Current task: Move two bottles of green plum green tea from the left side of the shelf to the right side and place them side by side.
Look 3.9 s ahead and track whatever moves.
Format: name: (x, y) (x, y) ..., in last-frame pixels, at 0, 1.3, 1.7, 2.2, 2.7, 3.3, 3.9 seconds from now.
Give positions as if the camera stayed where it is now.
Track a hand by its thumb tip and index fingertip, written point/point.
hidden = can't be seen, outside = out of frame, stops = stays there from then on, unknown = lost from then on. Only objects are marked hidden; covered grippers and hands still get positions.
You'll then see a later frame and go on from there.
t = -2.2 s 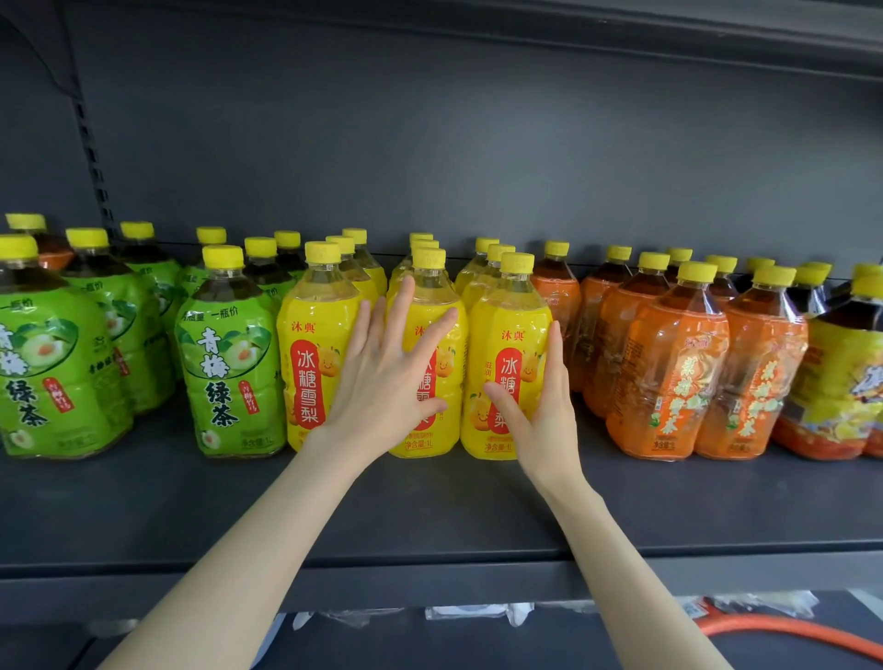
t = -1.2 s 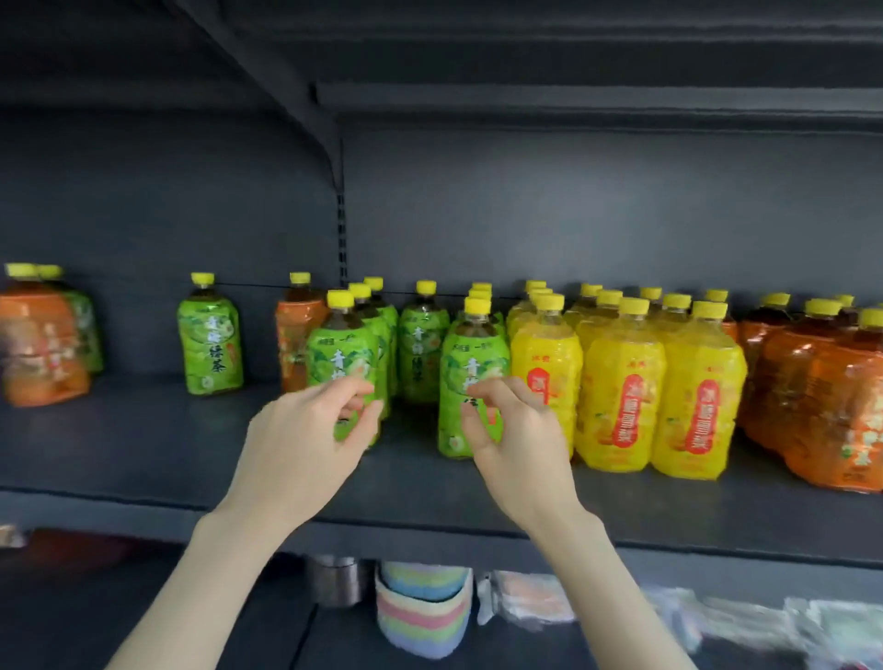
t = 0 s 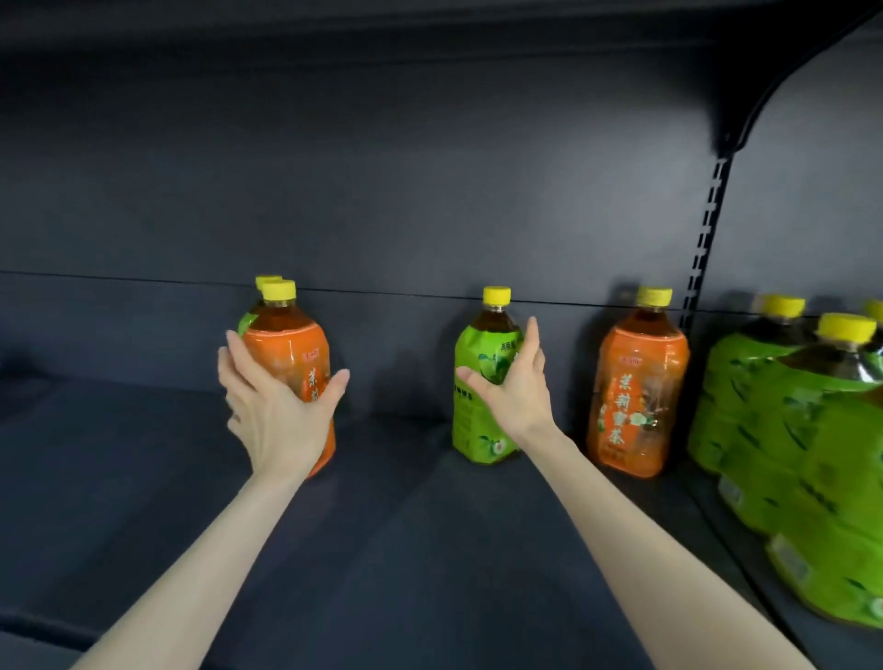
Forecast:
green plum green tea bottle: (251, 323) (329, 374) (346, 404) (462, 446) outside outside outside
green plum green tea bottle: (487, 383) (441, 396) (430, 408) (582, 491) outside outside outside
left hand: (343, 371)/(232, 330) (300, 355)/(255, 324) (277, 387)/(275, 353) (405, 406)/(418, 377) outside outside outside
right hand: (458, 367)/(529, 316) (371, 363)/(443, 356) (367, 382)/(427, 369) (543, 428)/(622, 415) unknown

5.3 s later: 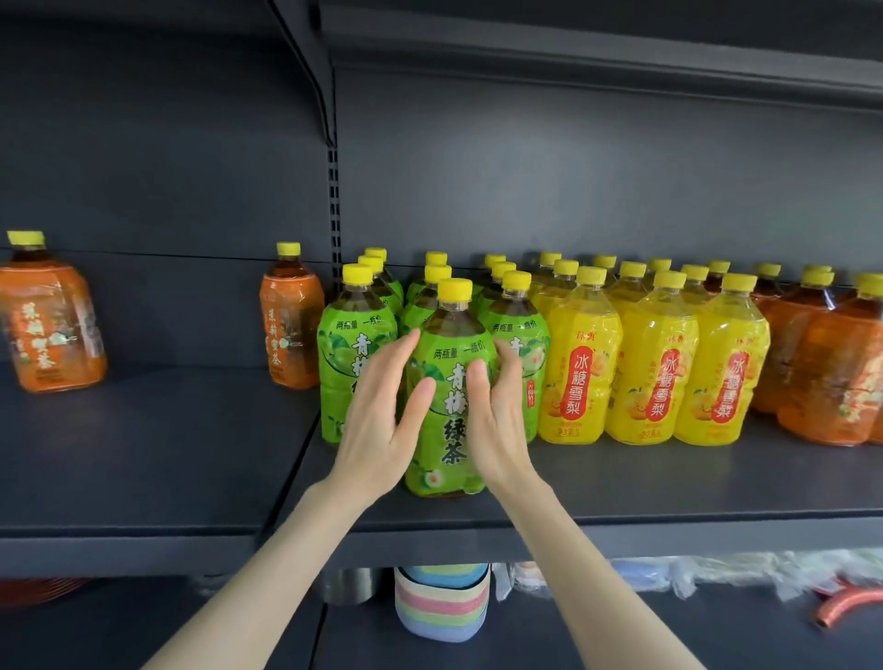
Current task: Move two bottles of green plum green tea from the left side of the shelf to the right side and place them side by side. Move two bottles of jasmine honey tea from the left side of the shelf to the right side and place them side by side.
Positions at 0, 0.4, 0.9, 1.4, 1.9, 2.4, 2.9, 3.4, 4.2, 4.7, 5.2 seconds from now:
green plum green tea bottle: (450, 398) (444, 388) (440, 375) (437, 366) stops
orange jasmine honey tea bottle: (50, 318) (50, 318) (50, 318) (50, 318) (50, 318) (50, 318) (50, 318) (50, 318) (50, 310) (136, 325) (129, 329)
orange jasmine honey tea bottle: (292, 322) (292, 322) (292, 322) (292, 322) (292, 322) (292, 322) (292, 322) (292, 322) (298, 319) (268, 329) (217, 344)
left hand: (434, 376)/(423, 325) (449, 405)/(421, 322) (429, 423)/(412, 339) (420, 414)/(409, 337) (422, 408)/(407, 338) (389, 365)/(308, 327) (386, 373)/(315, 324) (212, 361)/(220, 360) (84, 314)/outside (124, 319)/(101, 302) (73, 291)/(104, 292)
right hand: (474, 357)/(491, 329) (468, 369)/(484, 323) (454, 371)/(464, 315) (452, 368)/(462, 316) (452, 361)/(465, 315) (422, 381)/(445, 297) (428, 376)/(449, 297) (295, 321)/(302, 313) (241, 324)/(309, 297) (215, 325)/(276, 313) (155, 308)/(222, 306)

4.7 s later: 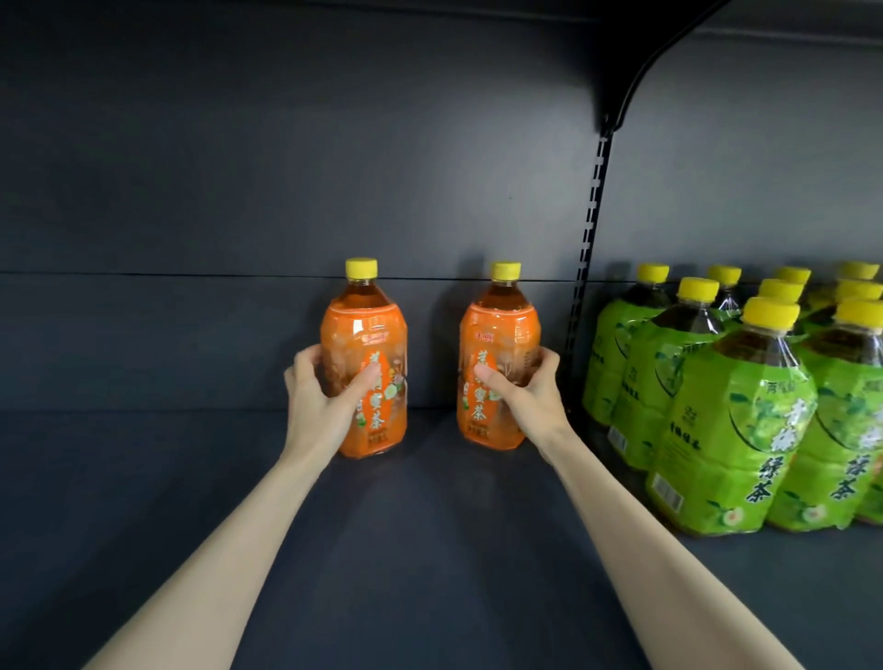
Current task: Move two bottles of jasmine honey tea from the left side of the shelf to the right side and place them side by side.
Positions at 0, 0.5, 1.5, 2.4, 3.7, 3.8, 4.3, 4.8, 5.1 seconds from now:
orange jasmine honey tea bottle: (364, 366) (419, 386) hidden outside outside outside outside outside outside
orange jasmine honey tea bottle: (498, 363) (519, 400) outside outside outside outside outside outside outside
left hand: (379, 365)/(331, 342) (399, 347)/(388, 338) outside outside outside outside outside outside outside
right hand: (476, 367)/(524, 346) (524, 369)/(540, 352) unknown

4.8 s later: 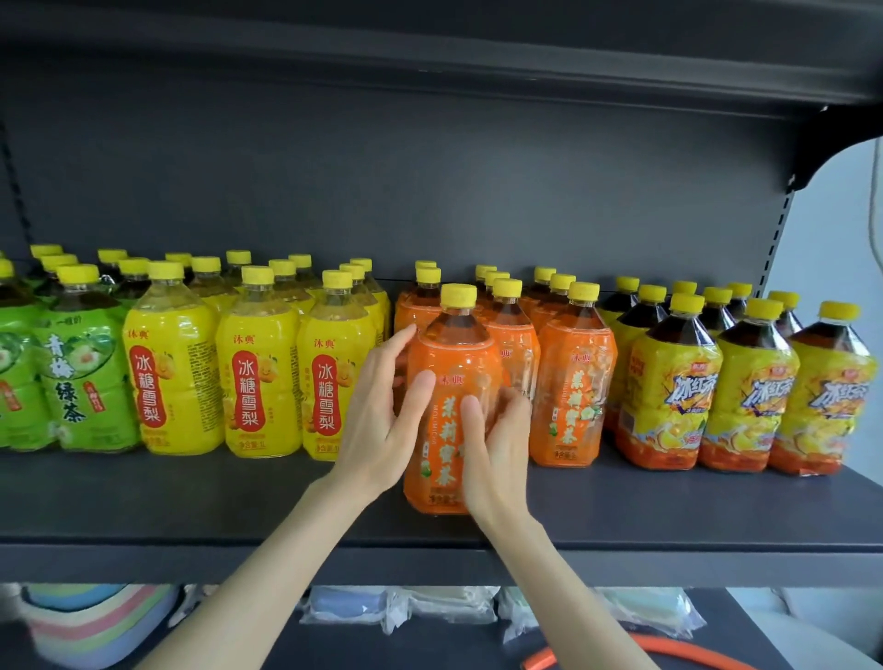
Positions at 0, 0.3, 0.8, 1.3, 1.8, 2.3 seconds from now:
orange jasmine honey tea bottle: (453, 409) (429, 396) (419, 379) stops
left hand: (429, 369)/(421, 325) (429, 371)/(397, 312) (434, 406)/(430, 319) (435, 404)/(434, 319) (425, 412)/(434, 321) (407, 406)/(412, 345)
right hand: (466, 394)/(486, 382) (480, 387)/(501, 347) (492, 386)/(510, 321) (492, 384)/(509, 320) (485, 398)/(506, 323) (501, 375)/(513, 317)

